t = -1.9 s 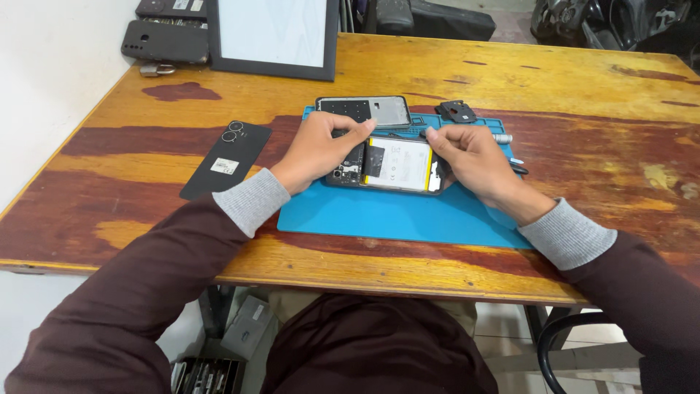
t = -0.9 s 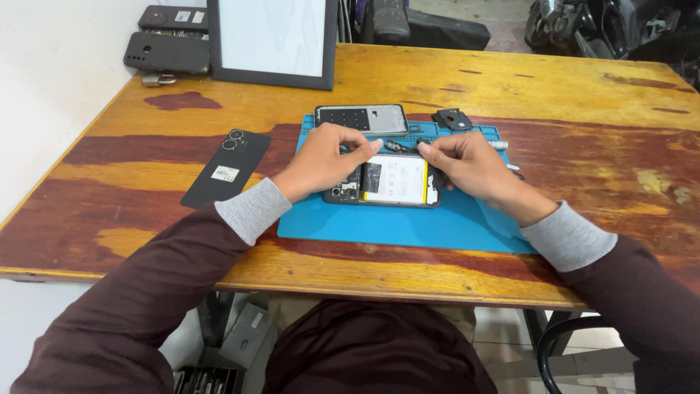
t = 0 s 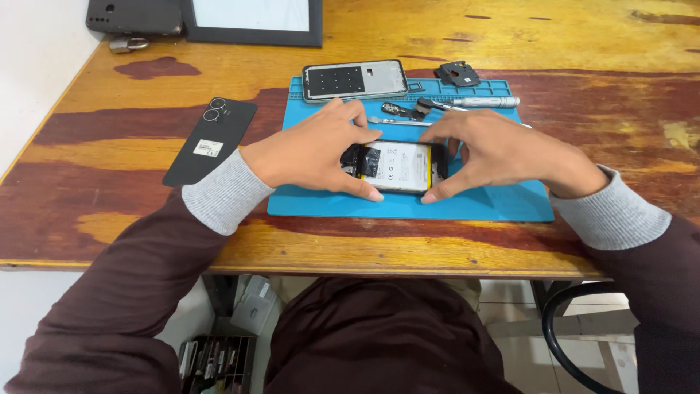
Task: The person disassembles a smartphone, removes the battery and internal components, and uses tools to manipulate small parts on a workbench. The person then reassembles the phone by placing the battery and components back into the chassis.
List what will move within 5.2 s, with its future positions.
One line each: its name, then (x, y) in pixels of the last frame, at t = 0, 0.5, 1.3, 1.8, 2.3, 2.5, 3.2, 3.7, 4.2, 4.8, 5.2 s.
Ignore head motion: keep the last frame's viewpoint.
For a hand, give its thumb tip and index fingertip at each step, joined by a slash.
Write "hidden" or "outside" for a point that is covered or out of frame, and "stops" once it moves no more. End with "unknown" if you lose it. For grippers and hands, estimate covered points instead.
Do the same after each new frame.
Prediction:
opened smartphone chassis with battery: (392, 166) (390, 168) (386, 172) (387, 173) (387, 174) (387, 174) (387, 171) (385, 170) (382, 137) (388, 128) (371, 153)
left hand: (373, 206)/(376, 139) (359, 201)/(374, 143) (336, 201)/(350, 144) (328, 206)/(350, 147) (323, 104)/(318, 87) (338, 152)/(336, 116) (390, 202)/(382, 142) (396, 134)/(375, 142) (367, 96)/(350, 127) (376, 109)/(371, 145) (378, 128)/(366, 157)
right hand: (431, 207)/(423, 142) (433, 213)/(424, 151) (442, 206)/(423, 147) (435, 206)/(418, 149) (441, 160)/(443, 124) (461, 176)/(450, 133) (438, 206)/(424, 136) (436, 130)/(427, 147) (436, 105)/(446, 150) (436, 118)/(446, 108) (414, 144)/(403, 124)

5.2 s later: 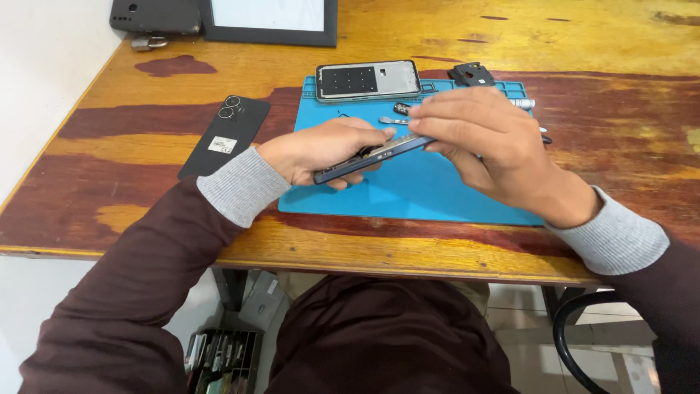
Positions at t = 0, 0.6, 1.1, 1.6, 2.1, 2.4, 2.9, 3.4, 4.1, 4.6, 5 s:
opened smartphone chassis with battery: (383, 153) (407, 132) (410, 136) (411, 131) (404, 160) (404, 161) (400, 184) stops
left hand: (390, 129)/(378, 158) (393, 131)/(394, 109) (401, 126)/(408, 109) (393, 121)/(401, 108) (361, 189)/(370, 148) (368, 197)/(380, 128) (365, 219)/(371, 159) (347, 83)/(325, 65) (375, 169)/(383, 100) (404, 208)/(426, 149) (404, 211)/(427, 151)
right hand: (427, 145)/(416, 125) (439, 125)/(432, 112) (434, 136)/(429, 109) (453, 132)/(449, 119) (458, 197)/(442, 167) (450, 196)/(440, 161) (447, 229)/(424, 159) (499, 80)/(509, 70) (471, 109)/(482, 65) (459, 217)/(434, 118) (463, 210)/(434, 109)

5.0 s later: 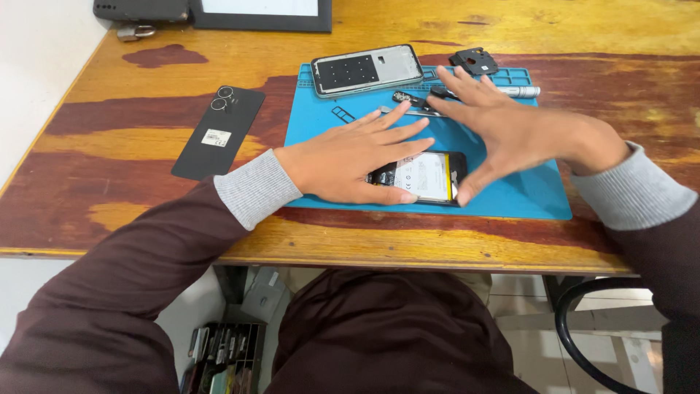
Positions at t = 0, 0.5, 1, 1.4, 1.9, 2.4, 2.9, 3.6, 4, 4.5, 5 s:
small black circuit board: (412, 101) (411, 102) (412, 104) (413, 104) (410, 111) (417, 113) (415, 106) (409, 110) (408, 113) (394, 115) (397, 114)
left hand: (405, 204)/(427, 143) (406, 202)/(428, 144) (374, 114)/(365, 111) (373, 120)/(364, 102) (391, 130)/(396, 99) (394, 125)/(396, 102) (400, 119)/(404, 97) (403, 119)/(396, 114) (402, 126)/(396, 114) (378, 120)/(383, 104) (377, 117)/(382, 106)
right hand: (464, 202)/(433, 99) (428, 106)/(433, 97) (427, 117)/(430, 104) (428, 108)/(432, 105) (426, 110)/(427, 108) (417, 136)/(405, 98) (413, 132)/(400, 98) (411, 125)/(403, 110) (411, 128)/(410, 121) (415, 130)/(411, 124) (412, 137)/(406, 127)

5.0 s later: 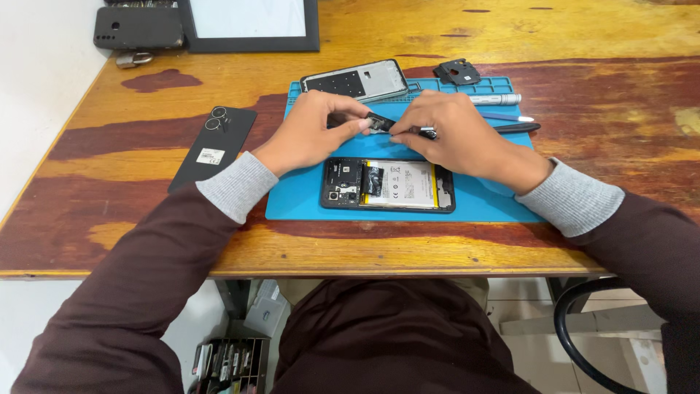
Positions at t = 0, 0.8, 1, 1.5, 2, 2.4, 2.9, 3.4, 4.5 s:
small black circuit board: (381, 123) (382, 126) (380, 127) (380, 119) (386, 121) (393, 124) (394, 123) (396, 123) (388, 125)
left hand: (365, 125)/(370, 115) (376, 127)/(375, 133) (373, 127)/(374, 134) (370, 120)/(368, 126) (367, 122)/(364, 125) (370, 123)/(368, 126) (374, 122)/(370, 128) (382, 121)/(366, 108) (368, 116)/(362, 124)
right hand: (400, 143)/(393, 134) (388, 138)/(387, 130) (386, 141)/(389, 132) (388, 141)/(393, 134) (394, 146)/(399, 140) (399, 142)/(395, 103) (396, 139)/(395, 116) stops

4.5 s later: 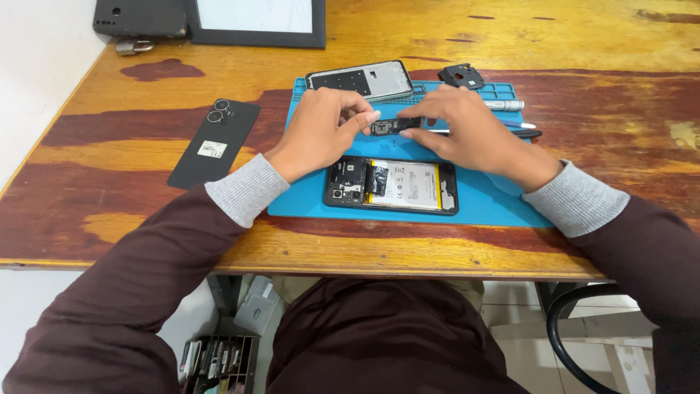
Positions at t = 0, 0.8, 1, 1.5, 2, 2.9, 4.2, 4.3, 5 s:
black cleaning brush: (485, 136) (485, 136) (478, 135) (435, 112) (439, 116) (537, 316) (545, 320) (490, 250) (433, 109)
left hand: (376, 115)/(369, 123) (377, 130)/(369, 121) (377, 130)/(368, 124) (369, 123)/(368, 118) (369, 119)/(367, 117) (371, 121)/(369, 119) (374, 120)/(371, 118) (373, 121)/(371, 120) (370, 126)/(372, 122)
right hand: (406, 139)/(400, 119) (443, 116)/(434, 109) (469, 146)/(473, 133) (433, 120)/(426, 109) (440, 129)/(429, 116) (495, 324)/(471, 290) (483, 278)/(481, 258) (471, 169)/(458, 171) (436, 114)/(458, 113)

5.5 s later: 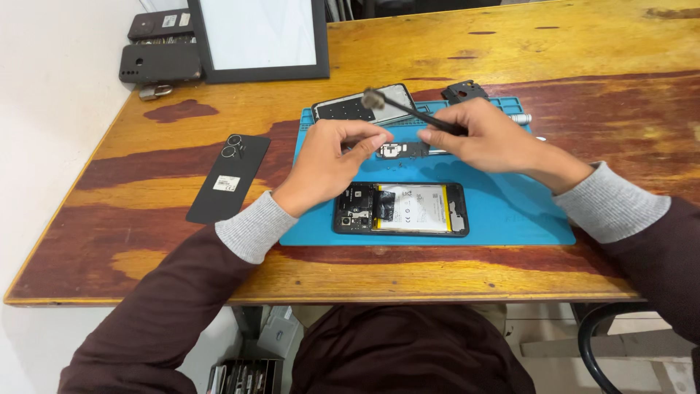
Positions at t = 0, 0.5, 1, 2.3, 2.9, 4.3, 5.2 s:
small black circuit board: (402, 150) (400, 141) (374, 124) (378, 145) (381, 146) (393, 152) (383, 141)
black cleaning brush: (421, 115) (418, 101) (461, 98) (444, 120) stops
blue-handled craft knife: (481, 138) (481, 138) (481, 138) (449, 135) (450, 139) (433, 147) (444, 144)
left hand: (381, 142)/(386, 139) (398, 155)/(400, 132) (367, 121)/(356, 87) (378, 131)/(393, 146) (389, 146)/(394, 146) (395, 166)/(400, 154) (380, 150)/(383, 142)
right hand: (421, 139)/(429, 154) (417, 135)/(420, 151) (475, 107)/(478, 99) (436, 141)/(429, 135) (434, 143)/(431, 135) (411, 156)/(408, 147) (430, 160)/(426, 154)

